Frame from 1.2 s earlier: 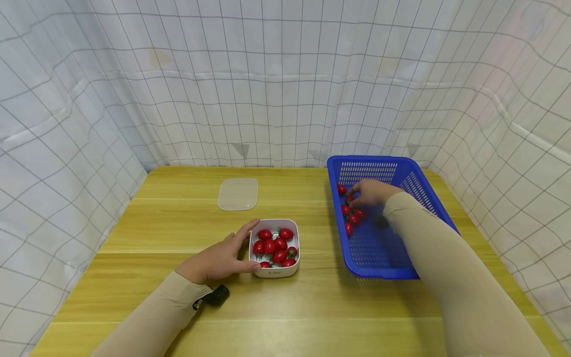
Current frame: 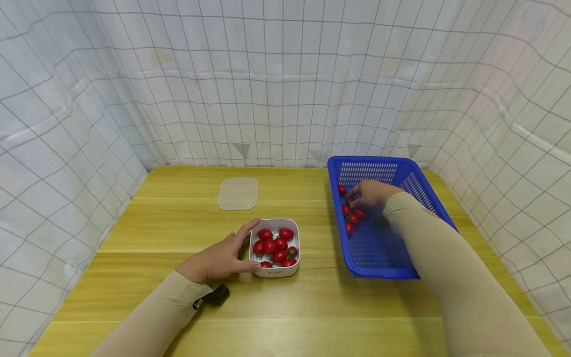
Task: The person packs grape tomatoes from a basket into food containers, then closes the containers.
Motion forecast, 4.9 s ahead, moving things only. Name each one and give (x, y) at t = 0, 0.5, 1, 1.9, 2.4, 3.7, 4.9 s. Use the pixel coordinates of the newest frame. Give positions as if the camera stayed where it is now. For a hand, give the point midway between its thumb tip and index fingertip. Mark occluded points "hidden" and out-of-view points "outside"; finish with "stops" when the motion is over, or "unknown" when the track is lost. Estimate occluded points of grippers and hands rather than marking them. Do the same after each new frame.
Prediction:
red grape tomato: (352, 197) (352, 196) (353, 192) (340, 179) (307, 203) (280, 222) (291, 237)
right hand: (340, 203) (340, 204) (341, 199) (327, 183) (297, 208) (270, 224) (319, 169)

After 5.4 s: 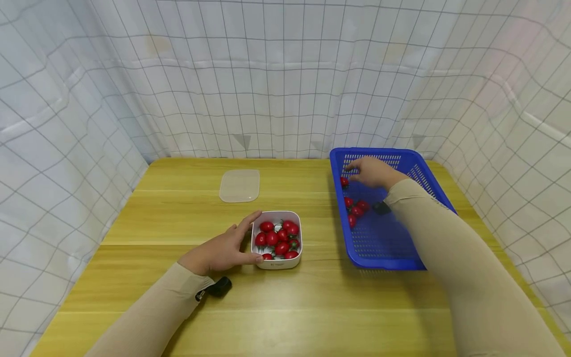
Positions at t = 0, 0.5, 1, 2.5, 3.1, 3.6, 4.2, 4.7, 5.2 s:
red grape tomato: (344, 182) (347, 183) (352, 185) (353, 186) (354, 186) (354, 185) (357, 182) (357, 177) (348, 174)
right hand: (337, 176) (335, 186) (341, 186) (342, 189) (342, 193) (343, 195) (344, 194) (343, 190) (339, 181)

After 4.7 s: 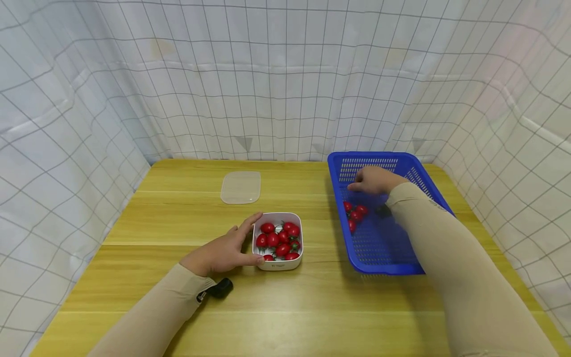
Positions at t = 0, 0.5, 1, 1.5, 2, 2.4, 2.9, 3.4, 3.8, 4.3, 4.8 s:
red grape tomato: (358, 179) (349, 177) (339, 173) (310, 191) (297, 206) (289, 215) (292, 248) stops
right hand: (344, 192) (340, 183) (327, 181) (298, 199) (285, 215) (276, 222) (277, 208) (335, 182) (355, 208) (351, 209) (352, 211)

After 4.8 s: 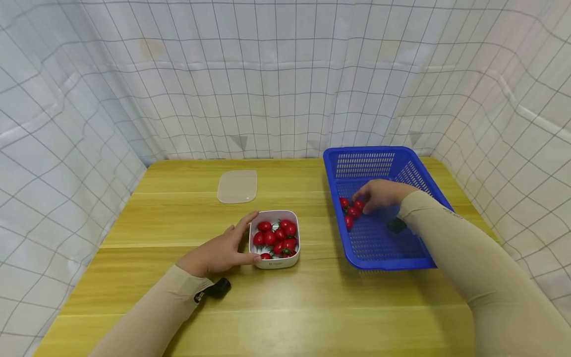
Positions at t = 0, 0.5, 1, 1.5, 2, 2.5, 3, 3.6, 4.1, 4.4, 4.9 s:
red grape tomato: (359, 204) (359, 206) (359, 207) (359, 207) (359, 208) (360, 208) (361, 204) (364, 190) (333, 185) (295, 206) (271, 249)
right hand: (349, 208) (349, 208) (350, 210) (349, 210) (349, 211) (350, 211) (351, 208) (353, 196) (320, 192) (282, 212) (260, 214)

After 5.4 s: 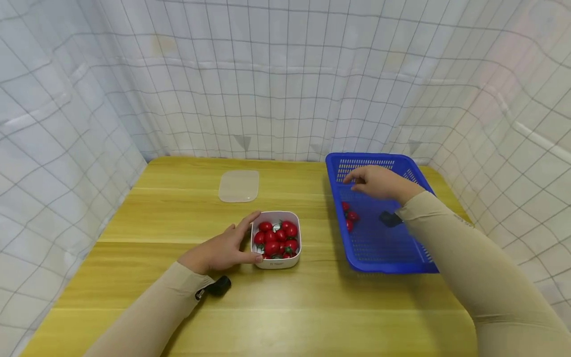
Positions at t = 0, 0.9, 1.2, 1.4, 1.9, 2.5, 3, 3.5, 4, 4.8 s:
red grape tomato: (352, 216) (353, 216) (351, 215) (350, 214) (354, 213) (354, 210) (355, 198) (343, 190) (311, 197) (288, 206)
right hand: (337, 188) (344, 216) (342, 216) (341, 215) (344, 216) (343, 212) (343, 202) (330, 193) (300, 200) (277, 211)

